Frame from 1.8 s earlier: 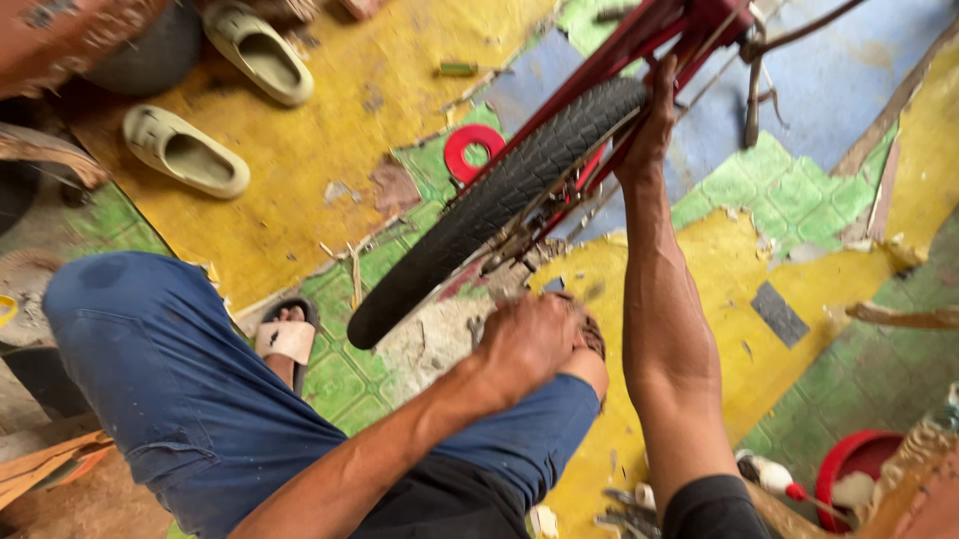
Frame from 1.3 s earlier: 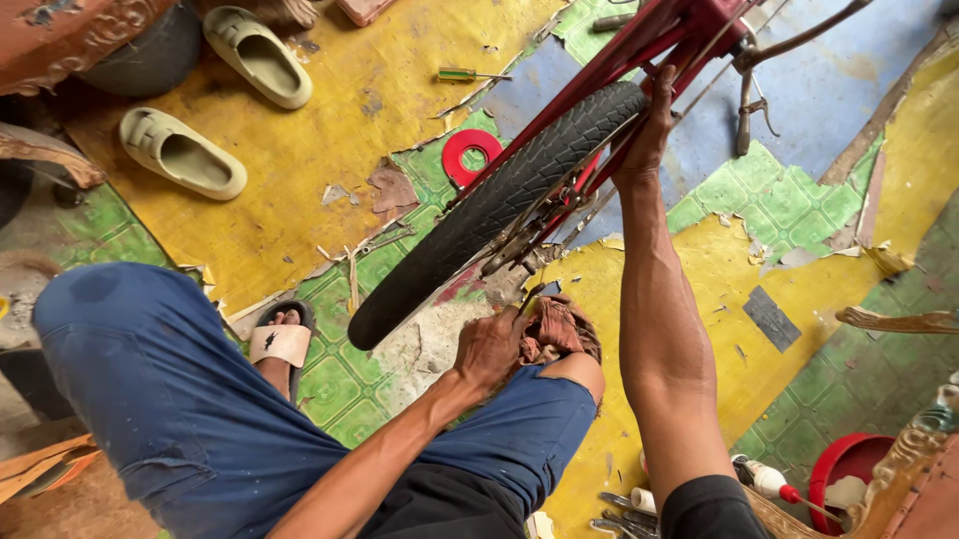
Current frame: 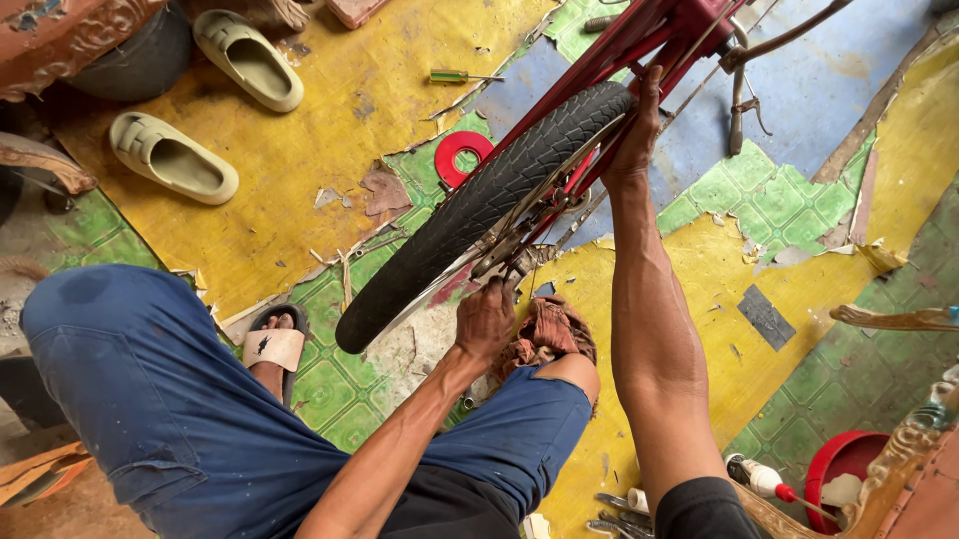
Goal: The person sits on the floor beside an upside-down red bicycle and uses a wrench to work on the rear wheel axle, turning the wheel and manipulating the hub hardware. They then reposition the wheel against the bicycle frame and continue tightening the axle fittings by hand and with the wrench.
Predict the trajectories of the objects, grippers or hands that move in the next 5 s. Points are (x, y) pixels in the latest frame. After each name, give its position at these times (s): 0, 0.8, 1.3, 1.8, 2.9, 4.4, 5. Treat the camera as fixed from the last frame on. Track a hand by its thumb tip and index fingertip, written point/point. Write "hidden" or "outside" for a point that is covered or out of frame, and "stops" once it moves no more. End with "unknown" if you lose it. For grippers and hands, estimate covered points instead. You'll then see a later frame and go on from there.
red bicycle: (566, 150) (562, 150) (559, 149) (561, 149) (589, 152) (633, 140) (630, 144)
black wrench: (508, 281) (500, 277) (501, 278) (499, 277) hidden (490, 178) (486, 190)
left hand: (512, 275)/(510, 288) (502, 285)/(498, 291) (506, 285)/(504, 296) (511, 287)/(499, 308) (514, 338)/(518, 338) (498, 193)/(499, 192) (486, 212)/(484, 212)
right hand: (659, 71)/(630, 84) (653, 74)/(622, 79) (652, 74)/(619, 83) (649, 69)/(620, 86) (662, 78)/(636, 91) outside/(947, 41) (853, 131)/(841, 114)

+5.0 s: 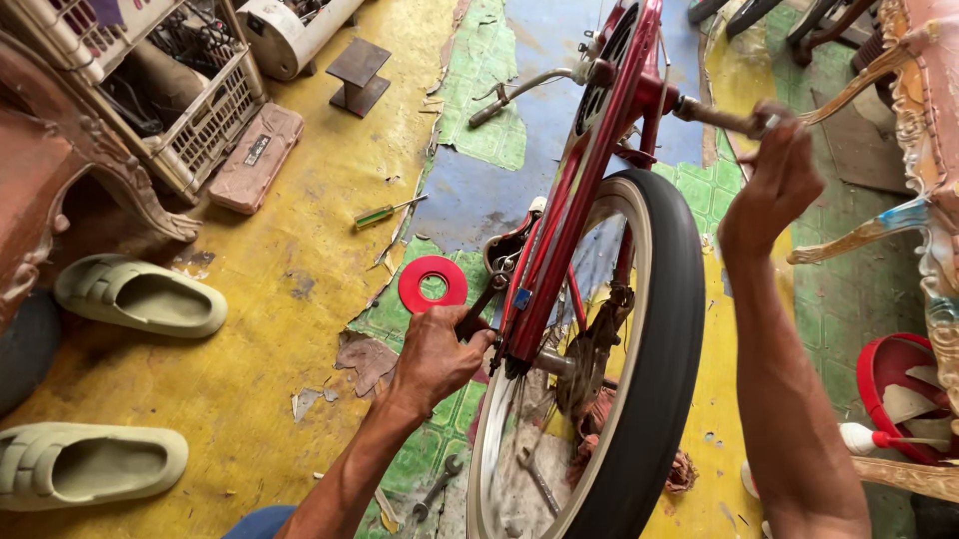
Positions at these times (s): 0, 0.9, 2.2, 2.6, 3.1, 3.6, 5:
red bicycle: (599, 210) (572, 202) (552, 194) (563, 193) (572, 191) (559, 197) (552, 196)
black wrench: (477, 310) (442, 317) (422, 322) (438, 325) (439, 317) (428, 320) (420, 297)
left hand: (490, 333)/(484, 332) (461, 333)/(456, 335) (444, 337)/(440, 340) (458, 340)/(452, 342) (459, 329)/(457, 330) (452, 336)/(450, 338) (446, 310)/(441, 314)
right hand: (780, 127)/(757, 117) (623, 173)/(614, 181) (629, 107)/(614, 115) (648, 59)/(650, 66) (828, 22)/(781, 27) (604, 215)/(609, 217) (596, 201)/(612, 173)

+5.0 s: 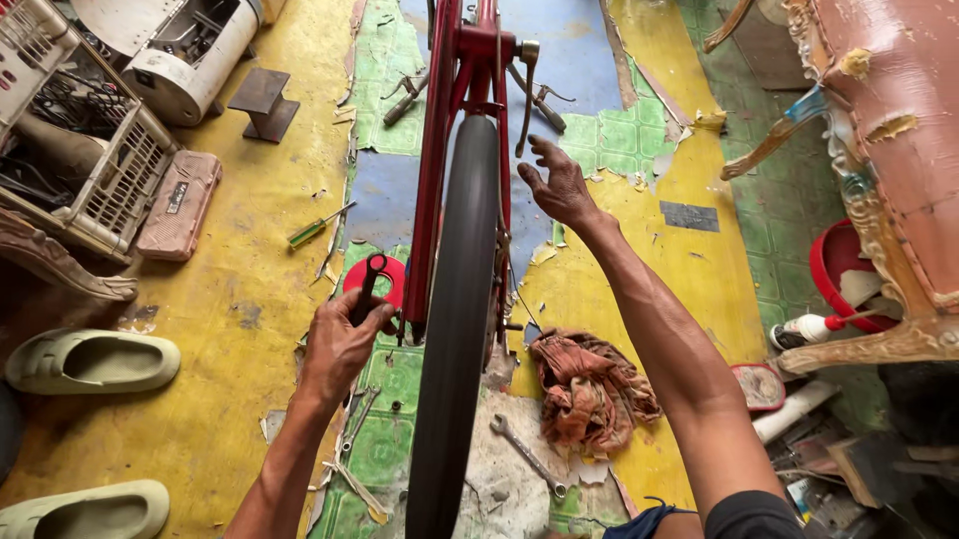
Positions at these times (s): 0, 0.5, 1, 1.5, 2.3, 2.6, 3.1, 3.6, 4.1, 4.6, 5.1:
red bicycle: (465, 172) (471, 157) (470, 151) (472, 156) (559, 133) (561, 138) (549, 142) (505, 158) (492, 178) (481, 197) (470, 206)
black wrench: (363, 299) (374, 291) (374, 296) (381, 296) (469, 283) (482, 283) (478, 287) (447, 294) (402, 310) (382, 308) (368, 303)
left hand: (390, 305)/(389, 311) (397, 295)/(396, 297) (399, 297)/(394, 298) (405, 302)/(403, 303) (478, 300)/(478, 300) (488, 304)/(489, 297) (486, 302)/(489, 295) (462, 301)/(460, 303) (432, 307)/(432, 309) (410, 305)/(409, 318) (391, 304)/(395, 308)
right hand: (523, 168)/(532, 138) (522, 130)/(515, 133) outside (574, 76)/(578, 30) (615, 79)/(608, 46) (609, 82)/(609, 54) (645, 139)/(643, 117) (666, 247)/(647, 227) (600, 155)/(576, 171) (574, 372)/(572, 358) (551, 353)/(561, 337)

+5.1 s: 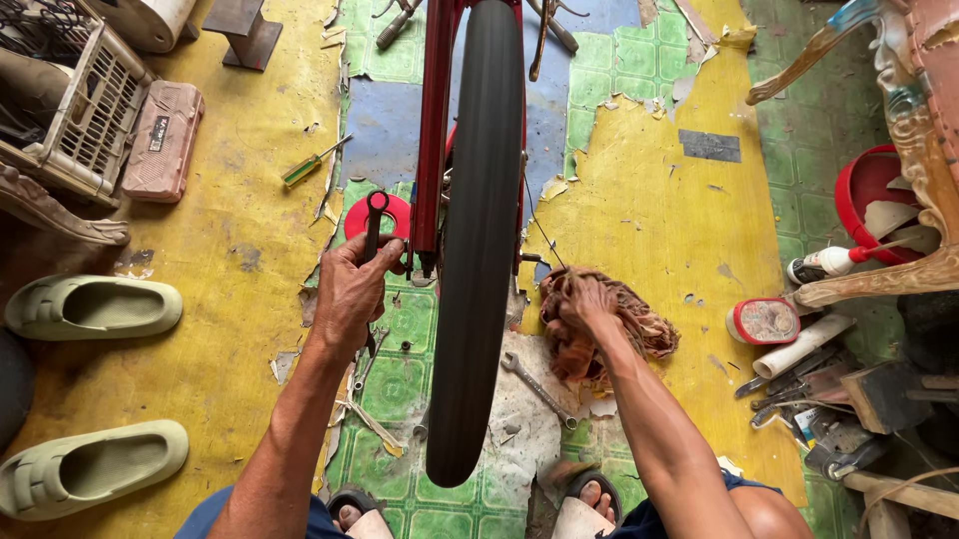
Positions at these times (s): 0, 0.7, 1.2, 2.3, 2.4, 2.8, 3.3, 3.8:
red bicycle: (477, 135) outside outside (490, 123) (486, 123) (492, 130) (500, 137) (526, 111)
black wrench: (372, 243) outside (660, 130) (527, 283) (524, 282) (558, 365) hidden hidden
left hand: (396, 243)/(400, 248) (478, 109)/(524, 75) (578, 131)/(537, 21) (534, 210)/(477, 62) (539, 208)/(479, 67) (557, 201)/(494, 63) (555, 194)/(519, 67) (553, 157)/(480, 65)
right hand: (558, 293)/(568, 277) (653, 244)/(613, 170) (651, 165)/(611, 170) (534, 294)/(519, 314) (533, 288)/(527, 319) (538, 288)/(537, 317) (539, 291)/(523, 302) (560, 308)/(549, 306)

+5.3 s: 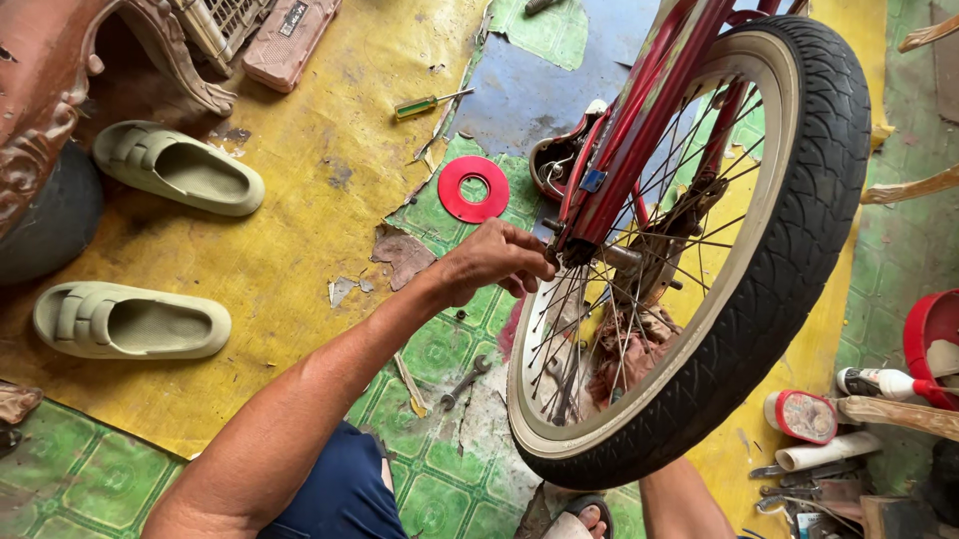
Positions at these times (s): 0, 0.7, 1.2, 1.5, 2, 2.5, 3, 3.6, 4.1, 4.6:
small silver wrench: hidden hidden hidden (431, 307) (441, 310) (448, 298) (523, 269) (527, 254) stops
left hand: (548, 269)/(546, 274) (558, 259)/(554, 256) (501, 275)/(503, 266) (432, 317)/(422, 277) (440, 316)/(435, 293) (452, 306)/(455, 291) (506, 280)/(517, 267) (498, 271)/(502, 258) (506, 267)/(504, 255) (522, 263)/(534, 255)
right hand: (611, 341)/(621, 356) (616, 339)/(623, 357) (626, 336)/(629, 356) (626, 347)/(639, 361) (612, 361)/(638, 357) (613, 352)/(620, 349) (634, 354)/(632, 339) (637, 346)/(629, 333) (645, 349)/(631, 331) (653, 364)/(646, 342)

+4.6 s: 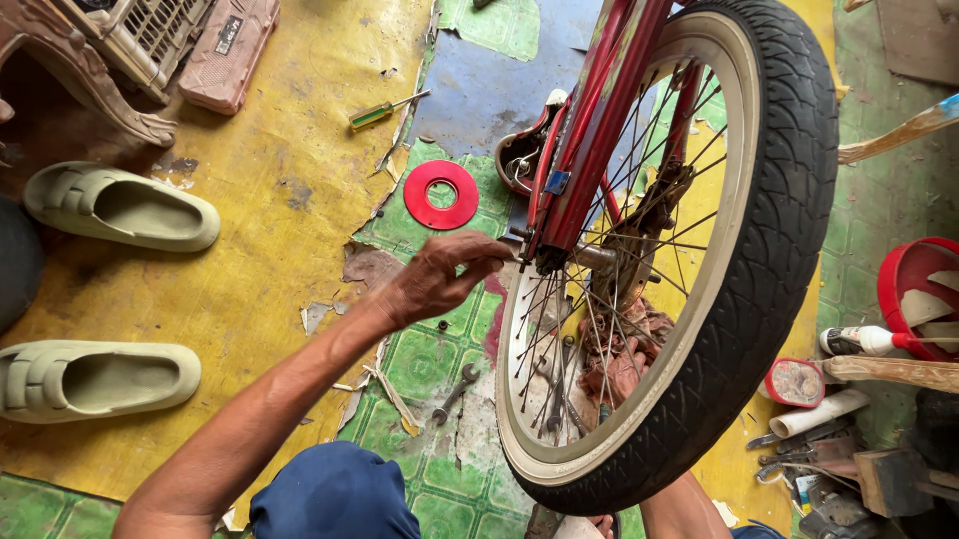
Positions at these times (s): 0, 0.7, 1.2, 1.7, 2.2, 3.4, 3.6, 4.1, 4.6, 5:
red bicycle: (614, 142) (614, 142) (614, 142) (614, 142) (614, 142) (662, 76) (656, 80) (646, 77) (644, 102) (646, 85)
small silver wrench: (509, 259) (501, 284) (465, 205) hidden hidden (583, 69) (577, 91) (580, 106) (584, 105) (580, 115)
reddish-brown rag: (625, 349) (627, 325) (637, 350) (644, 329) (642, 321) (627, 327) stops
left hand: (498, 266)/(510, 256) (497, 293)/(506, 291) (470, 219)/(466, 224) (383, 217)/(388, 216) (375, 177)/(375, 189) (595, 70)/(584, 74) (583, 110)/(571, 114) (586, 132)/(567, 129) (593, 135)/(580, 136) (592, 144)/(565, 144)
right hand: (642, 347)/(633, 326) (579, 333)/(584, 322) (603, 307)/(610, 294) (589, 274)/(592, 278) (564, 242)/(569, 237) (747, 104)/(726, 133) outside/(837, 25) outside (770, 231)/(766, 200) outside

